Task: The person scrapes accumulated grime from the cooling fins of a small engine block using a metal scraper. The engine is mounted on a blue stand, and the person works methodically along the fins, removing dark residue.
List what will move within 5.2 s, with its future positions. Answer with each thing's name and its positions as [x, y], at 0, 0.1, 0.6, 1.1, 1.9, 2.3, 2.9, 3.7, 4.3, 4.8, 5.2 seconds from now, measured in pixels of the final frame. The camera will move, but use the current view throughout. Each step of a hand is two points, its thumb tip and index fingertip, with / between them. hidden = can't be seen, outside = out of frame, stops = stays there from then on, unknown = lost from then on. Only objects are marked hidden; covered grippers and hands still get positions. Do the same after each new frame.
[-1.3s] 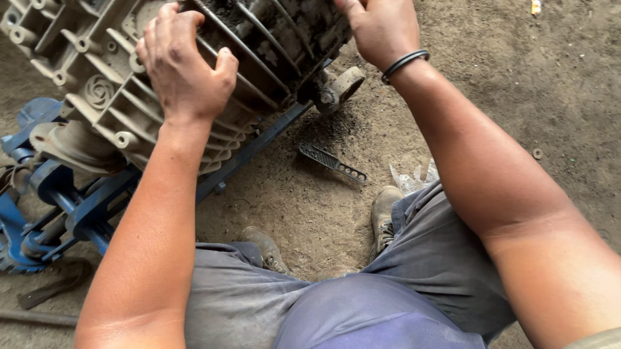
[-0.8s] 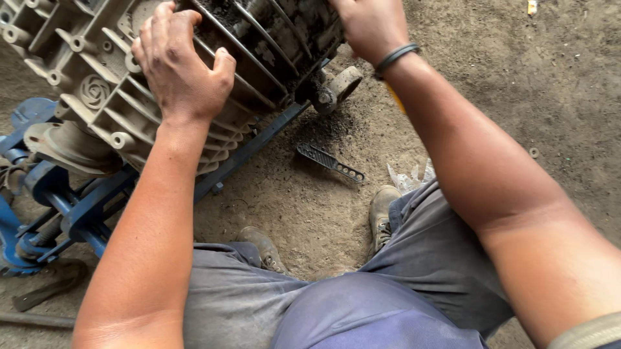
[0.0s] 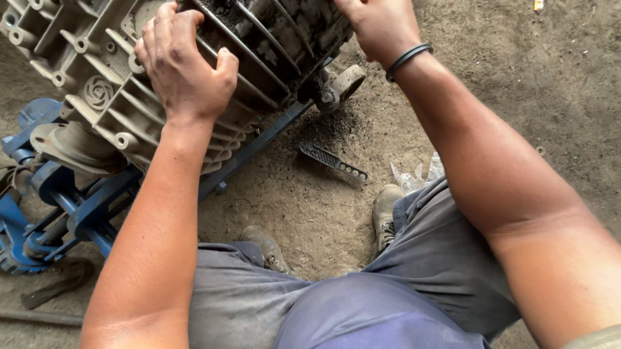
metal scraper with yellow handle: [375, 52] [376, 52] [373, 52] hidden hidden hidden [370, 62] [365, 49] [368, 41] hidden hidden
right hand: outside/[341, 9] outside/[344, 13] [346, 3]/outside outside/[348, 21] [350, 19]/[371, 35] [396, 5]/[396, 13] [358, 36]/[351, 19] [346, 16]/outside [349, 22]/[338, 3] [342, 15]/[346, 19] [342, 13]/[350, 25]

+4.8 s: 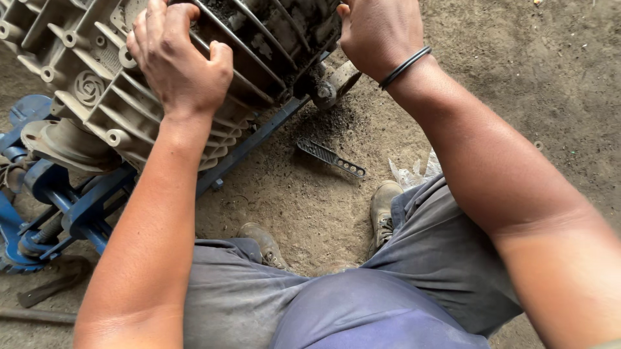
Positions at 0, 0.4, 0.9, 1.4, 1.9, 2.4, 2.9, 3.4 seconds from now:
metal scraper with yellow handle: hidden hidden hidden hidden [375, 48] [355, 42] [347, 51] [298, 91]
left hand: [198, 53]/[195, 27] [194, 51]/[189, 22] [193, 51]/[189, 26] [191, 54]/[188, 28] [194, 49]/[190, 30] [195, 51]/[190, 23] [204, 48]/[191, 19] [270, 55]/[286, 67]
right hand: [341, 7]/[346, 11] [341, 5]/[349, 17] [339, 4]/[344, 13] [337, 6]/[342, 5] [341, 6]/[346, 10] outside [309, 19]/outside [278, 65]/[278, 47]

